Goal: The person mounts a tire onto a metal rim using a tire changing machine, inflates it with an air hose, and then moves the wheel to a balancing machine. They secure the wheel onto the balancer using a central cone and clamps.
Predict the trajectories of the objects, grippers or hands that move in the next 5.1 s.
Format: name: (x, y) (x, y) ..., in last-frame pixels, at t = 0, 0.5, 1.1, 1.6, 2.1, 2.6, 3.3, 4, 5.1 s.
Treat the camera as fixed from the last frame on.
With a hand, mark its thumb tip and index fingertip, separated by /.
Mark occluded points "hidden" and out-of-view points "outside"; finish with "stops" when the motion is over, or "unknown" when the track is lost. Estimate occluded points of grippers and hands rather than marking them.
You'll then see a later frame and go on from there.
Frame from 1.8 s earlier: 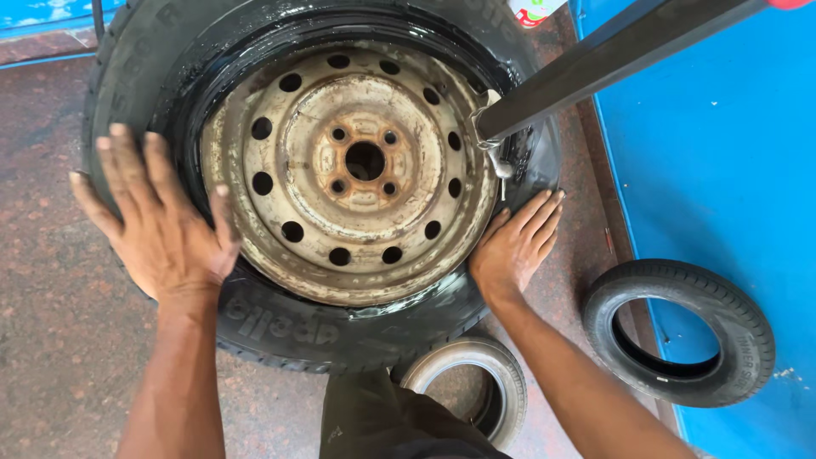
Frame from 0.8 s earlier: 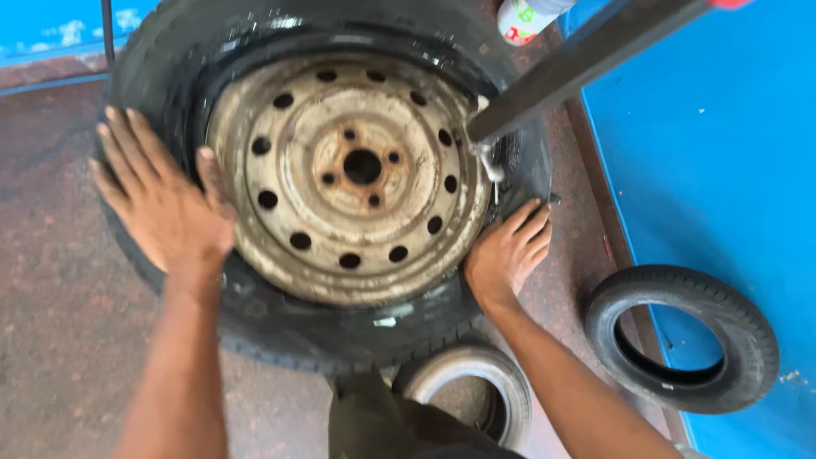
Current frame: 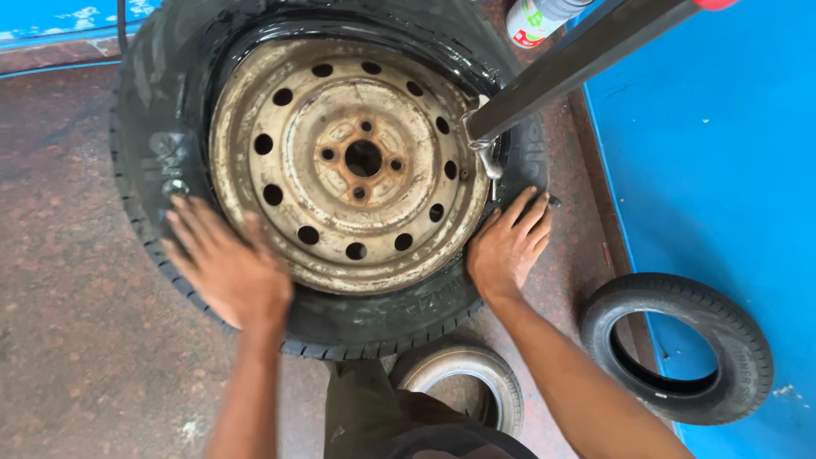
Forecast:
black car tire: (344, 321) (358, 315) (385, 309) (335, 298) (342, 300) (356, 306) (358, 297) (356, 290) (362, 290)
rusty white steel wheel rim: (360, 161) (371, 148) (389, 142) (389, 144) (383, 143) (380, 144) (382, 142) stops
left hand: (263, 206)/(195, 189) (265, 186)/(204, 163) (323, 204)/(246, 199) (438, 233)/(377, 208) (464, 250)/(420, 211) (489, 243)/(460, 203) (487, 242)/(469, 203) (477, 247)/(457, 207) (487, 231)/(464, 198)
right hand: (496, 208)/(536, 183) (522, 187)/(564, 160) (543, 169)/(587, 146) (528, 183)/(572, 170) (543, 164)/(576, 140) (538, 171)/(575, 148) (524, 196)/(562, 183) (507, 207)/(550, 200) (534, 180)/(560, 168)

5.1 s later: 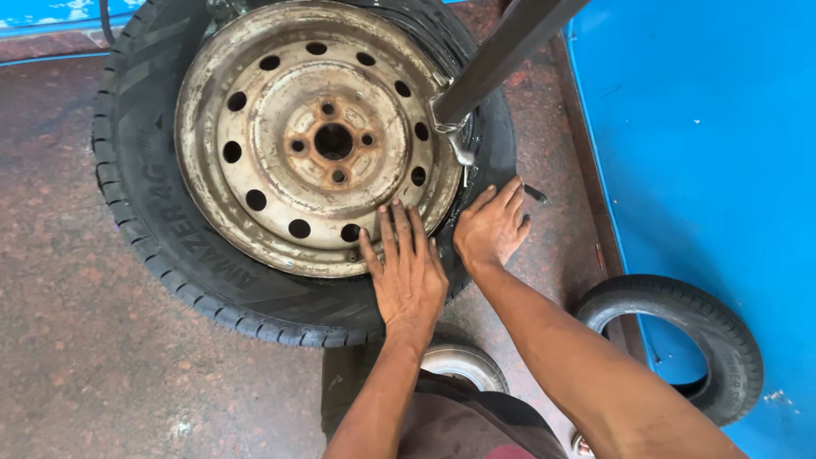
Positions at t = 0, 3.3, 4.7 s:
black car tire: (293, 303) (192, 239) (192, 239)
rusty white steel wheel rim: (328, 140) (351, 155) (351, 155)
right hand: (490, 190)/(519, 178) (484, 318)/(475, 304) (386, 242)/(400, 271)

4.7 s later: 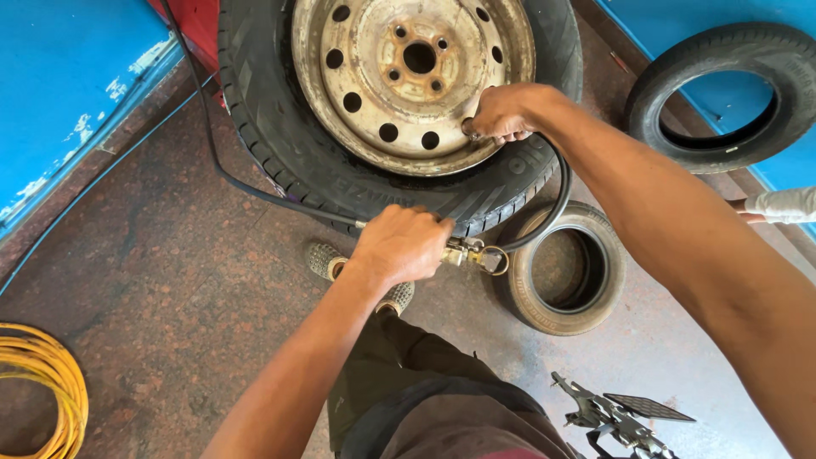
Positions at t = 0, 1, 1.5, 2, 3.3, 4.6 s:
black car tire: (389, 194) (389, 194) (389, 194) (389, 194) (317, 188) (349, 213)
rusty white steel wheel rim: (417, 59) (417, 59) (417, 59) (417, 59) (414, 82) (415, 79)
tire inflator with black air hose: (456, 251) (451, 231) (449, 236) (477, 231) (524, 246) (515, 208)
left hand: (430, 247)/(437, 234) (436, 244)/(418, 228) (429, 247)/(414, 232) (487, 248)/(455, 233) outside (410, 126)/(414, 100)
right hand: (470, 128)/(497, 143) (482, 144)/(491, 139) (464, 141)/(479, 137) (513, 238)/(515, 222) (499, 226)/(481, 242) (498, 192)/(477, 216)

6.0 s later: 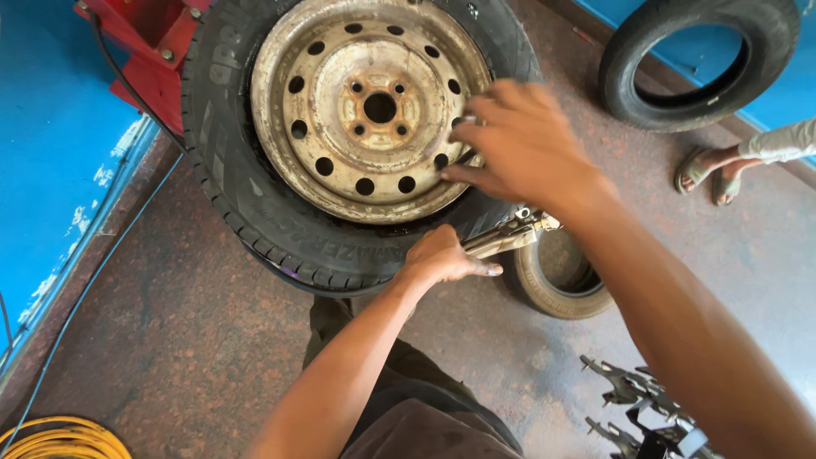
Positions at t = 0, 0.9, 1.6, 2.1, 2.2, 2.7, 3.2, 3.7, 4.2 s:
tire inflator with black air hose: (497, 240) (486, 238) (491, 225) (484, 227) (485, 226) (478, 219) (463, 216) stops
left hand: (497, 275)/(453, 263) (490, 260)/(467, 254) (484, 256)/(460, 243) (456, 245)/(446, 240) (457, 245)/(447, 241) (458, 240)/(441, 235) (447, 236)/(430, 235) stops
right hand: (437, 181)/(452, 135) (451, 176)/(461, 160) (444, 160)/(448, 148) (435, 166)/(443, 150) (435, 167)/(428, 151) (432, 163)/(426, 153) (413, 164)/(420, 151) (414, 167)/(431, 142) (413, 167)/(428, 142)

